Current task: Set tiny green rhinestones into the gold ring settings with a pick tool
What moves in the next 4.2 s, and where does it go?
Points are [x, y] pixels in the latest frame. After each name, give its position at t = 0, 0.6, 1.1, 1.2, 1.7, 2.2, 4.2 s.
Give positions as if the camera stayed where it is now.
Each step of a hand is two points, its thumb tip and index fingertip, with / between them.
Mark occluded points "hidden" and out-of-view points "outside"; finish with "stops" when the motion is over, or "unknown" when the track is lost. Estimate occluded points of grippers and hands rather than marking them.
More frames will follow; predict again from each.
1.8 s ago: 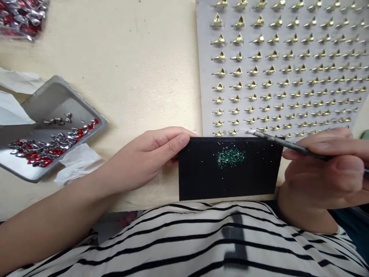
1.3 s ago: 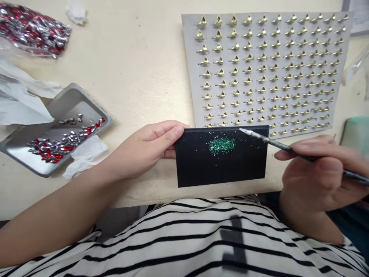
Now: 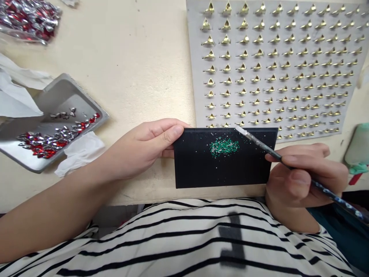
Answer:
black board with green rhinestones: [224, 157] [223, 158] [218, 169] [218, 171] stops
dark pick tool with white tip: [302, 175] [302, 173] [299, 171] [299, 171] [295, 170] [294, 169] hidden
left hand: [187, 129]/[200, 134] [187, 131]/[199, 138] [190, 139]/[196, 151] [190, 140]/[194, 153] [191, 144]/[196, 158] [189, 144]/[194, 157] [189, 143]/[193, 154]
right hand: [291, 168]/[283, 155] [297, 172]/[295, 161] unknown

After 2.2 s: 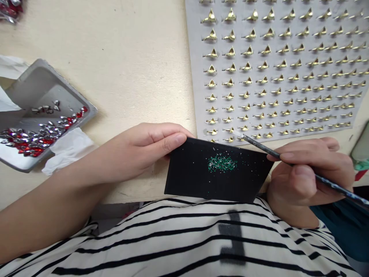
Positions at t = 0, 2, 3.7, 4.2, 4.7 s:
dark pick tool with white tip: [302, 168] hidden [298, 169] [299, 170] [298, 183]

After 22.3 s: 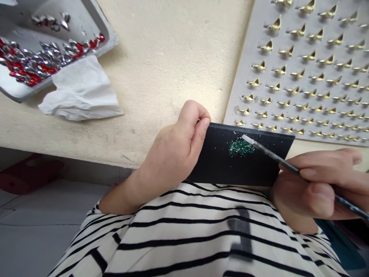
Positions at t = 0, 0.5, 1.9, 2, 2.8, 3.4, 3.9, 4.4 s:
dark pick tool with white tip: [305, 173] [304, 176] [308, 177] [307, 177] [317, 172] [325, 168] [325, 167] [328, 167]

